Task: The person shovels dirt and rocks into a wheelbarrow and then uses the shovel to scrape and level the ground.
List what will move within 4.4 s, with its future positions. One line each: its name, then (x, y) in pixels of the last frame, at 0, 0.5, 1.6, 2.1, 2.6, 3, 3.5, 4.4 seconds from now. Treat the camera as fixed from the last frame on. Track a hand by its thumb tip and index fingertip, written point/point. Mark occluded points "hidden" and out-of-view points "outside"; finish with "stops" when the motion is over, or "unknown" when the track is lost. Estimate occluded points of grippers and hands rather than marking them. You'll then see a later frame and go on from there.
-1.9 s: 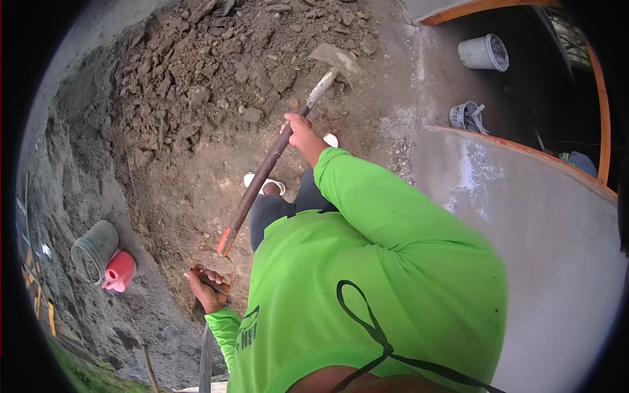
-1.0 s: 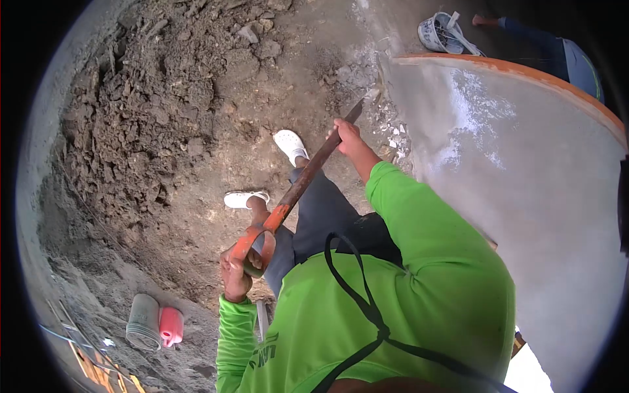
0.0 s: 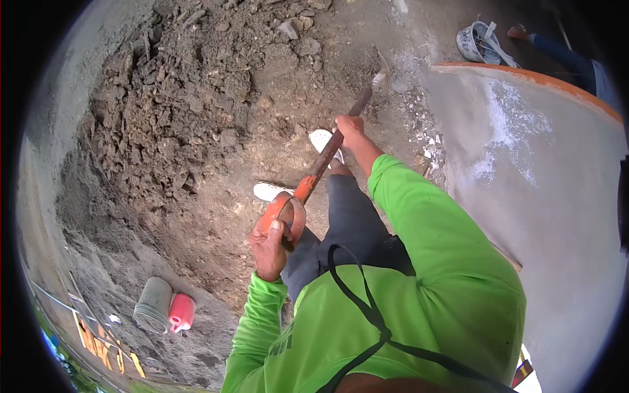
shovel with orange D-handle: (331, 149) (221, 231) (246, 265) (190, 309) (293, 330) (303, 334) (318, 314) (312, 311)
left hand: (274, 221)/(283, 225) (203, 353)/(204, 343) (226, 340)/(219, 338) outside/(191, 383) (320, 390)/(306, 390) (348, 363)/(343, 363) (356, 331)/(358, 331) (358, 316)/(358, 316)
right hand: (337, 119)/(337, 120) (218, 206)/(223, 206) (260, 215)/(262, 216) (190, 249)/(194, 249) (259, 252)/(266, 257) (260, 295)/(263, 297) (317, 304)/(316, 304) (299, 303)/(298, 303)

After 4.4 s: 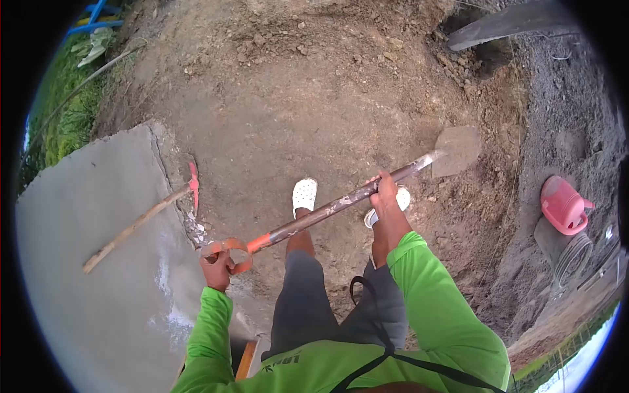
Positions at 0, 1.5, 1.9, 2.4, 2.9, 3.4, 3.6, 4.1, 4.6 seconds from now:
shovel with orange D-handle: (346, 201) (254, 186) (270, 132) (326, 171) (376, 112) (373, 174) (297, 112) (435, 188) (370, 91)
left hand: (225, 247)/(227, 251) (198, 268)/(199, 268) (215, 214)/(215, 218) (218, 215)/(220, 218) (271, 180)/(267, 183) (233, 245)/(230, 246) (123, 270)/(130, 251) (326, 187)/(323, 181) (190, 183)/(189, 202)
right hand: (380, 170)/(380, 174) (267, 162)/(272, 163) (284, 100)/(292, 100) (360, 148)/(360, 151) (393, 88)/(393, 91) (408, 140)/(406, 144) (301, 93)/(301, 95) (463, 178)/(464, 183) (397, 71)/(396, 73)

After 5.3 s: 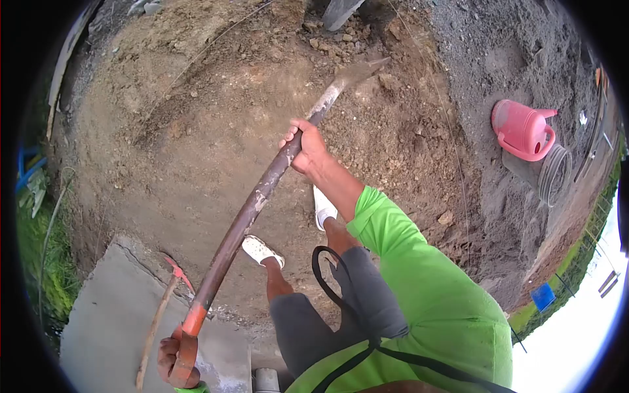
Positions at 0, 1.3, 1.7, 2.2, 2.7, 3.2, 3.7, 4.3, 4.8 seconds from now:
shovel with orange D-handle: (270, 180) (204, 219) (251, 124) (322, 188) (322, 136) (366, 277) (245, 243) (307, 237) (266, 237)
left hand: (183, 352)/(181, 356) (148, 374)/(149, 378) (164, 216)/(159, 220) (246, 335)/(242, 343) (286, 300)/(285, 293) (306, 386)/(305, 387) (224, 359)/(233, 362) (250, 345)/(250, 344) (219, 336)/(222, 331)
right hand: (293, 120)/(296, 126) (203, 186)/(206, 188) (278, 85)/(279, 88) (331, 147)/(333, 153) (325, 79)/(325, 82) (374, 219)/(374, 221) (241, 219)/(247, 215) (313, 217)/(317, 216) (272, 199)/(276, 198)

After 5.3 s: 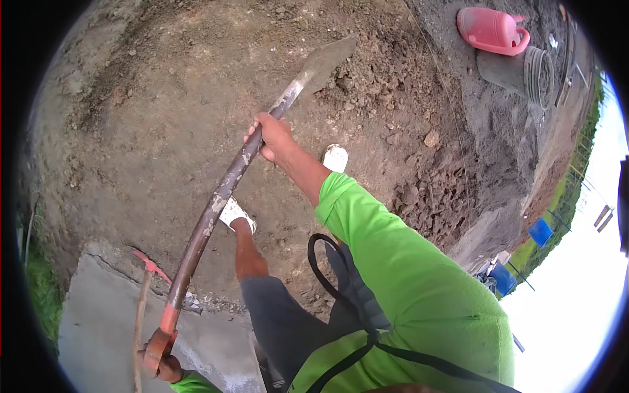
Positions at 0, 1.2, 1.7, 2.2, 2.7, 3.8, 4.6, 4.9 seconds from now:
shovel with orange D-handle: (240, 165) (318, 165) (282, 122) (370, 72) (370, 187) (326, 208) (365, 184) (353, 175)
left hand: (151, 346)/(154, 342) (186, 281)/(190, 291) (177, 292)/(184, 283) (256, 204)/(263, 178) (258, 294)/(262, 302) (194, 328)/(203, 336) (282, 232)/(275, 238) (223, 277)/(226, 283)
right hand: (257, 116)/(259, 119) (345, 121)/(345, 122) (297, 75)/(297, 78) (373, 43)/(372, 45) (385, 145)/(385, 148) (342, 173)/(342, 178) (386, 158)/(386, 160) (363, 147)/(363, 150)

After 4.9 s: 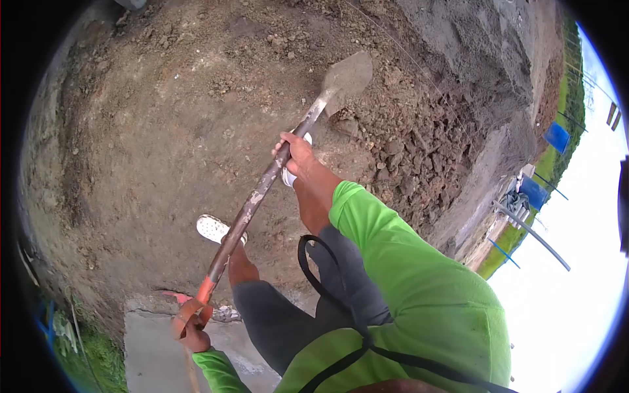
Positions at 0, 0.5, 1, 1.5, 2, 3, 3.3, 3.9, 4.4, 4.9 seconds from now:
shovel with orange D-handle: (269, 177) (302, 86) (350, 169) (304, 108) (456, 151) (348, 129) (413, 134) (400, 221) (278, 183) (418, 200)
left hand: (188, 315)/(193, 319) (168, 205)/(173, 193) (236, 334)/(239, 331) (145, 237)/(152, 253) (449, 202)/(448, 208) (232, 200)/(237, 215) (393, 133)/(392, 135) (306, 321)/(301, 325) (170, 319)/(181, 332) (364, 254)/(361, 260)
right hand: (282, 134)/(284, 137) (323, 61)/(323, 64) (349, 128)/(350, 135) (329, 82)/(327, 86) (448, 123)/(449, 128) (356, 108)/(355, 110) (410, 120)/(411, 121) (411, 180)/(412, 185) (286, 159)/(284, 162) (422, 172)/(423, 176)

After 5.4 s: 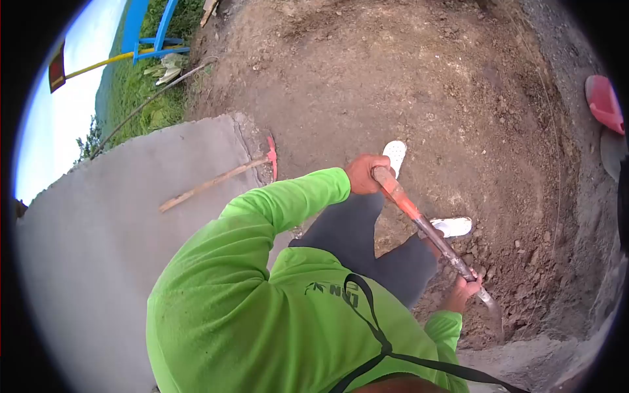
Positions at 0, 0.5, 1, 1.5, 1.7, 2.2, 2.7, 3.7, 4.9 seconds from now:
shovel with orange D-handle: (442, 245) (386, 183) (404, 267) (405, 324) (397, 317) (421, 355) outside outside (469, 387)
left hand: (390, 186)/(382, 178) (233, 144)/(240, 145) (287, 226)/(295, 217) (370, 329)/(367, 325) (384, 334)/(381, 330) (381, 352)/(377, 347) outside outside outside
right hand: (480, 274)/(477, 276) (408, 177)/(406, 179) (425, 256)/(422, 256) (422, 300)/(419, 300) (415, 285)/(412, 285) (438, 332)/(436, 328) outside (387, 391)/(395, 379) (487, 359)/(486, 359)

